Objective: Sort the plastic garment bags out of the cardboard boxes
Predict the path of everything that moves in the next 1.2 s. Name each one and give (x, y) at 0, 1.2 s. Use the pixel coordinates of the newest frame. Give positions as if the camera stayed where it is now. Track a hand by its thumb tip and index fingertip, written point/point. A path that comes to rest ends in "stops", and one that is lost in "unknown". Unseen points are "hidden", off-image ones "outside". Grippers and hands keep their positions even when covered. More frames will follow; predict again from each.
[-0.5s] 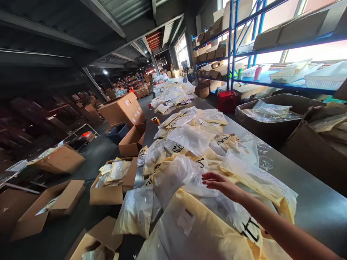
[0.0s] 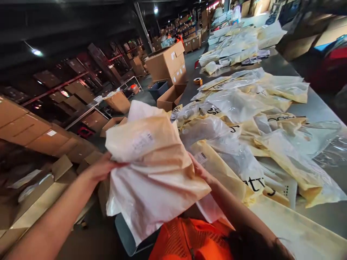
white and yellow plastic garment bag: (152, 170) (154, 190)
left hand: (127, 167)/(125, 155) (140, 176)/(143, 172)
right hand: (201, 168)/(181, 148) (189, 188)/(180, 173)

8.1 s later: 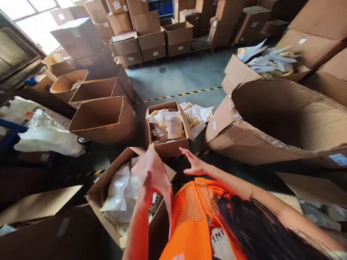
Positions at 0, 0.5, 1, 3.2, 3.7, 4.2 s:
white and yellow plastic garment bag: (155, 176) (203, 131) (217, 142) hidden hidden hidden
large empty cardboard box with rounded rim: (279, 123) (279, 123) (279, 123) (279, 123) (279, 123) (323, 106)
left hand: (151, 167)/(157, 168) (184, 133)/(179, 121) (195, 146)/(186, 139) unknown

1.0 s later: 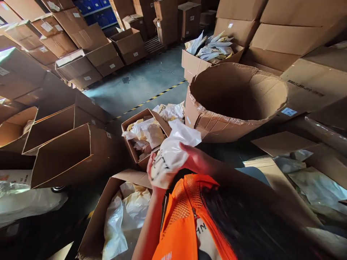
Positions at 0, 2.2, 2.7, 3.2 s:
large empty cardboard box with rounded rim: (236, 103) (236, 103) (236, 103) (249, 83)
right hand: (179, 141)/(165, 142) (174, 174)/(171, 164) (170, 187)/(159, 179) (224, 120)/(223, 111)

